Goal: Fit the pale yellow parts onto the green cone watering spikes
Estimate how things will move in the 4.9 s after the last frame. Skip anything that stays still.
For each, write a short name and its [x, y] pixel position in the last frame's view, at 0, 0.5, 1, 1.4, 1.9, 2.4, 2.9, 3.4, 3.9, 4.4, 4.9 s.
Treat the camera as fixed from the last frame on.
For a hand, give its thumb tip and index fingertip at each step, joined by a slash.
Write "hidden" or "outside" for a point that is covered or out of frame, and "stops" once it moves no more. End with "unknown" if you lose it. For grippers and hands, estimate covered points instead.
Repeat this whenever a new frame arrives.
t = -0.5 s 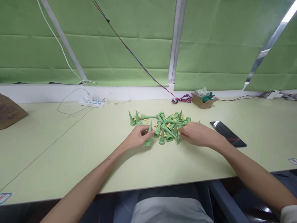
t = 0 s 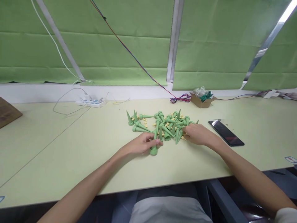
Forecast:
green cone watering spike: [155, 145] [155, 146] [155, 145] [154, 146] [143, 131] [143, 135] stops
small pale yellow valve: [183, 138] [183, 138] [183, 138] [180, 144] [163, 141] [148, 138] [149, 139] [148, 139] stops
left hand: [162, 140]/[162, 146] [162, 141]/[161, 149] [162, 140]/[161, 149] [162, 141]/[161, 149] [148, 125]/[146, 133] [148, 127]/[145, 138] [148, 127]/[146, 137] [150, 127]/[145, 137] [150, 127]/[148, 136] stops
right hand: [187, 133]/[188, 137] [185, 136]/[189, 138] [185, 137]/[187, 139] [182, 145]/[184, 145] [156, 144]/[152, 143] [156, 141]/[151, 139] [153, 141]/[150, 139] [150, 140]/[147, 140] [152, 137]/[150, 139] stops

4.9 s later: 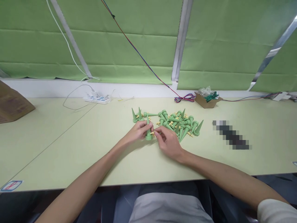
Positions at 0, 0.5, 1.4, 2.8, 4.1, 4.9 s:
green cone watering spike: [148, 133] [148, 131] [148, 131] [153, 127] [156, 131] [156, 126]
small pale yellow valve: [153, 133] [153, 132] [153, 132] [157, 127] [160, 130] [160, 128]
left hand: [154, 123]/[151, 132] [153, 122]/[152, 131] [153, 122]/[150, 130] [150, 117]/[147, 125] [159, 136]/[149, 134] [159, 134]/[153, 133]
right hand: [156, 133]/[154, 135] [156, 133]/[155, 136] [153, 134]/[153, 135] [159, 128]/[162, 136] [162, 127]/[165, 136] [161, 128]/[164, 137]

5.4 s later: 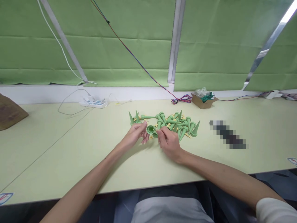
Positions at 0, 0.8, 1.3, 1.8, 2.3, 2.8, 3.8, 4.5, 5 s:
green cone watering spike: [151, 129] [154, 132] [155, 130] [156, 129] [155, 134] [156, 131] [154, 131] [157, 130] [157, 129]
small pale yellow valve: [155, 129] [158, 130] [159, 131] [160, 129] [159, 131] [161, 131] [158, 130] [160, 130] [160, 128]
left hand: [148, 122]/[147, 138] [153, 131]/[151, 141] [157, 137]/[159, 135] [154, 131]/[152, 132] [156, 130]/[152, 139] [156, 134]/[159, 131] [154, 127]/[154, 137] [156, 133]/[155, 135] [153, 127]/[154, 140]
right hand: [158, 131]/[160, 140] [159, 130]/[162, 139] [161, 127]/[164, 141] [163, 126]/[165, 139] [161, 129]/[164, 138] [161, 126]/[165, 142] [159, 129]/[163, 138] [162, 126]/[164, 139] [162, 126]/[164, 136]

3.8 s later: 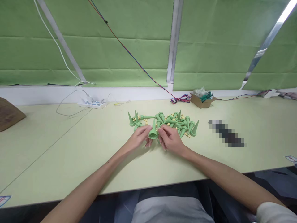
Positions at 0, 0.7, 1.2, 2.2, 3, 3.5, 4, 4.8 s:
left hand: [153, 127]/[153, 137] [155, 133]/[154, 135] [153, 127]/[154, 140] [157, 137]/[154, 137] [156, 132]/[153, 136] [154, 126]/[152, 136] [154, 129]/[153, 136] [158, 136]/[158, 133]

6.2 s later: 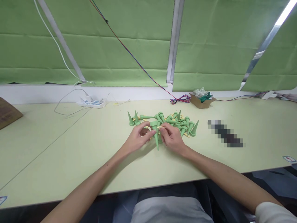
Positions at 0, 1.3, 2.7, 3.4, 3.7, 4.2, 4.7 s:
left hand: [157, 132]/[152, 132] [151, 135]/[150, 131] [156, 131]/[152, 135] [154, 126]/[154, 134] [149, 121]/[148, 139] [154, 126]/[153, 141] [159, 137]/[153, 137]
right hand: [160, 127]/[161, 134] [158, 129]/[163, 140] [157, 131]/[164, 138] [160, 128]/[165, 138] [159, 127]/[165, 136] [158, 129]/[162, 137] [160, 127]/[166, 136]

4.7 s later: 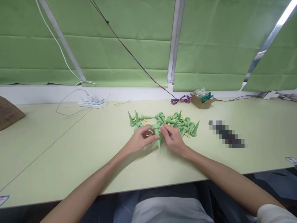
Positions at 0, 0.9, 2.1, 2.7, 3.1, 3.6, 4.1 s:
left hand: [159, 137]/[153, 138] [156, 134]/[156, 134] [154, 131]/[154, 136] [157, 135]/[154, 138] [155, 139]/[159, 135] [157, 134]/[154, 140] [157, 133]/[156, 137]

